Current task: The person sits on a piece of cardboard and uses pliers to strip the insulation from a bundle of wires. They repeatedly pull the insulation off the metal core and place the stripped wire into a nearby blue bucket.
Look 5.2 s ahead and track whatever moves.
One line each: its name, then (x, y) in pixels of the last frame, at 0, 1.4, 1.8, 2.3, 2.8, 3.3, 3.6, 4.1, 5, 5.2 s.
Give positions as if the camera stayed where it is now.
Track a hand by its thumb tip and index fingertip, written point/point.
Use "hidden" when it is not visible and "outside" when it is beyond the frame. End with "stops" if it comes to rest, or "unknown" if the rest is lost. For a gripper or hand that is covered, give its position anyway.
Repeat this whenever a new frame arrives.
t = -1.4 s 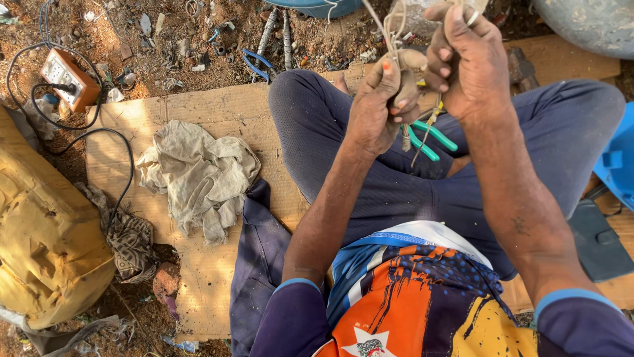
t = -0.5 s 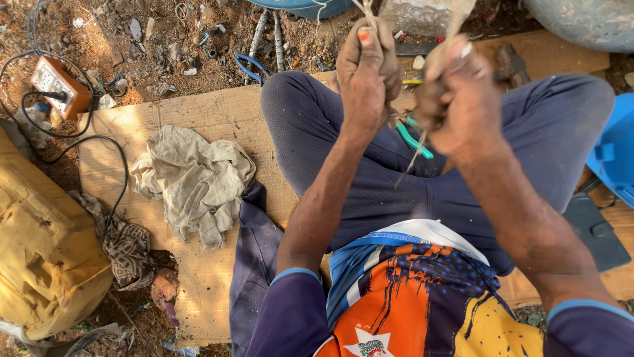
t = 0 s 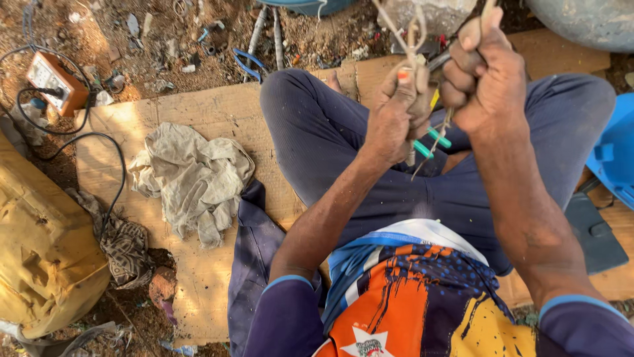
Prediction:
looped beige wire bundle: (412, 64) (380, 64) (379, 64) (375, 62) (334, 82) (344, 80) (347, 70) (356, 51) (377, 44) (390, 46)
straight twisted wire piece: (454, 104) (490, 71) (480, 65) (457, 59) stops
green-handled pliers: (428, 141) (428, 141) (428, 141) (428, 141) (396, 123) (434, 97) (470, 141) (449, 136) (441, 131) (448, 138)
left hand: (397, 64)/(413, 83) (379, 79)/(407, 83) (372, 59)/(398, 45) (365, 63)/(388, 39) (323, 70)/(338, 47) (331, 72)/(349, 60) (330, 63)/(354, 45) (344, 58)/(369, 45) (366, 60)/(396, 47) (373, 58)/(403, 47)
right hand: (491, 23)/(466, 57) outside/(557, 25) (508, 13)/(501, 11) (397, 137)/(389, 132) (405, 145)/(419, 110) (461, 135)/(451, 111) (454, 173)/(437, 144) (452, 155)/(452, 117) (469, 151)/(457, 109) (463, 161)/(453, 121)

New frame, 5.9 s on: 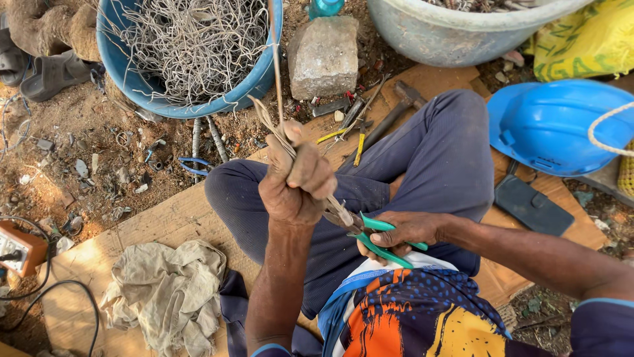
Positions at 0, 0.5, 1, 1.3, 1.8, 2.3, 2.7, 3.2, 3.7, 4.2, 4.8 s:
looped beige wire bundle: (291, 151) (303, 143) (316, 145) (321, 142) (314, 147) (319, 154) (313, 160) (328, 150) (317, 150) (344, 167) (318, 147)
green-handled pliers: (367, 230) (378, 173) (375, 173) (364, 172) (353, 163) stops
left hand: (269, 146)/(293, 135) (298, 140)/(311, 139) (316, 146)/(324, 150) (320, 145)/(329, 143) (307, 145)/(321, 143) (309, 145)/(324, 148) (310, 155)/(321, 168) (323, 152)/(337, 157) (308, 145)/(328, 154) (344, 166)/(354, 186) (312, 144)/(331, 141)
right hand: (375, 239)/(371, 256) (370, 179)/(363, 178) (370, 174)/(361, 172) (356, 174)/(356, 175) (345, 185)/(341, 178) (357, 186)/(349, 185) (368, 193)/(358, 200) (362, 184)/(359, 198) (362, 190)/(360, 201) (355, 205)/(362, 220) (374, 173)/(361, 171)

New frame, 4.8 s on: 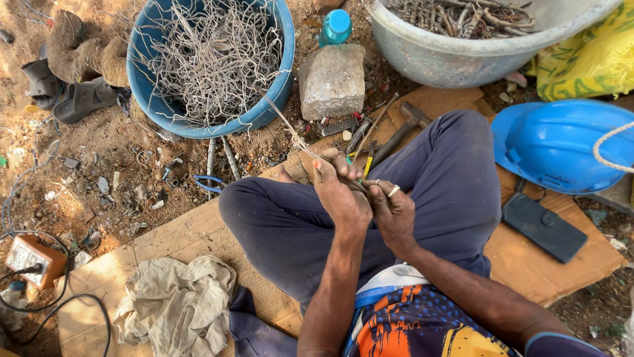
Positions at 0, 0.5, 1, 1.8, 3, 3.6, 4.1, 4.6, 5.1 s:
looped beige wire bundle: (322, 162) (340, 173) (314, 158) (341, 159) (323, 178) (320, 182) (349, 192) (317, 174) (336, 186)
left hand: (317, 159)/(335, 156) (333, 168)/(344, 184) (307, 154)/(322, 148) (338, 162)/(352, 156) (299, 173)/(285, 168) (307, 171)/(319, 169) (345, 187)/(349, 198) (300, 168)/(313, 167) (327, 178)/(334, 191)
right hand: (375, 186)/(364, 185) (368, 200)/(367, 213) (363, 180)/(365, 192) (369, 185)/(367, 205) (356, 203)/(364, 199) (353, 203)/(359, 197) (360, 210)/(371, 228) (366, 194)/(357, 202) (360, 215)/(371, 238)

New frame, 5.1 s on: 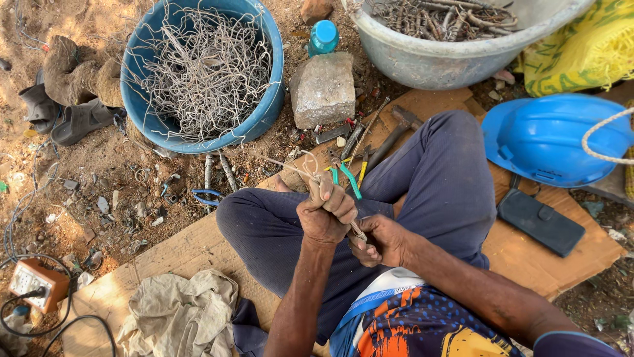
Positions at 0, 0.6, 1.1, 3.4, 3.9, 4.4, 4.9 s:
looped beige wire bundle: (325, 190) (324, 186) (321, 186) outside (534, 74) (358, 126) (364, 171)
left hand: (315, 183)/(323, 195) (321, 187)/(331, 178) (330, 195)/(337, 201) outside (510, 95)/(517, 80) (343, 122)/(347, 115) (350, 147)/(362, 150)
right hand: (351, 218)/(363, 240) (360, 198)/(364, 205) (351, 212)/(363, 228) outside (573, 83)/(578, 34) (377, 132)/(376, 117) (367, 169)/(373, 192)

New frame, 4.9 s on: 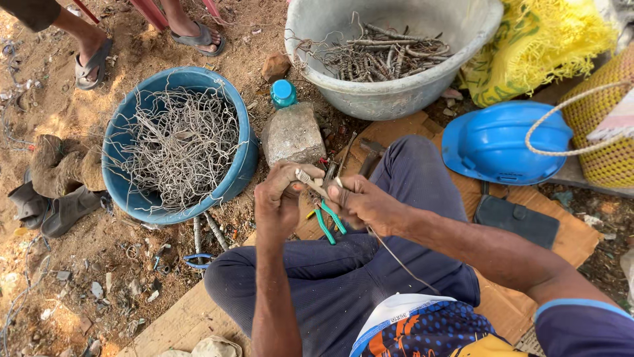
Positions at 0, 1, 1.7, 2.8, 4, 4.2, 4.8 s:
looped beige wire bundle: (325, 194) (322, 187) (320, 152) (311, 154) (313, 148) (314, 146) (318, 179)
left hand: (307, 176)/(318, 176) (303, 176)/(304, 169) (293, 155)/(292, 144) (283, 170)/(281, 160) (275, 166)/(270, 154) (286, 170)/(279, 160) (304, 156)/(311, 155)
right hand: (330, 193)/(339, 213) (334, 197)/(338, 213) (328, 158)/(331, 162) (319, 162)/(316, 156) (318, 147)/(315, 140) (316, 149)/(313, 145) (325, 185)/(323, 197)

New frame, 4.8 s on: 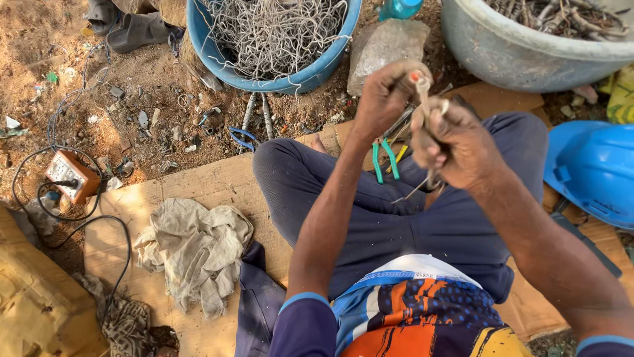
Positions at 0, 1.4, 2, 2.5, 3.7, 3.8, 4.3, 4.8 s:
looped beige wire bundle: (426, 109) (382, 163) (458, 66) (412, 166) (437, 161) (446, 137) (458, 93) (459, 79)
left hand: (422, 77)/(428, 80) (400, 89)/(413, 98) (375, 82)/(385, 65) (451, 100)/(462, 107) (448, 103)/(456, 114) (439, 89)/(447, 96) (410, 84)/(404, 72) (432, 128)/(436, 93)
right hand: (434, 118)/(423, 131) (395, 152)/(391, 174) (460, 58)/(447, 74) (427, 163)/(426, 175) (445, 150)/(449, 165) (450, 125)/(447, 147) (465, 101)/(439, 109) (450, 90)/(442, 107)

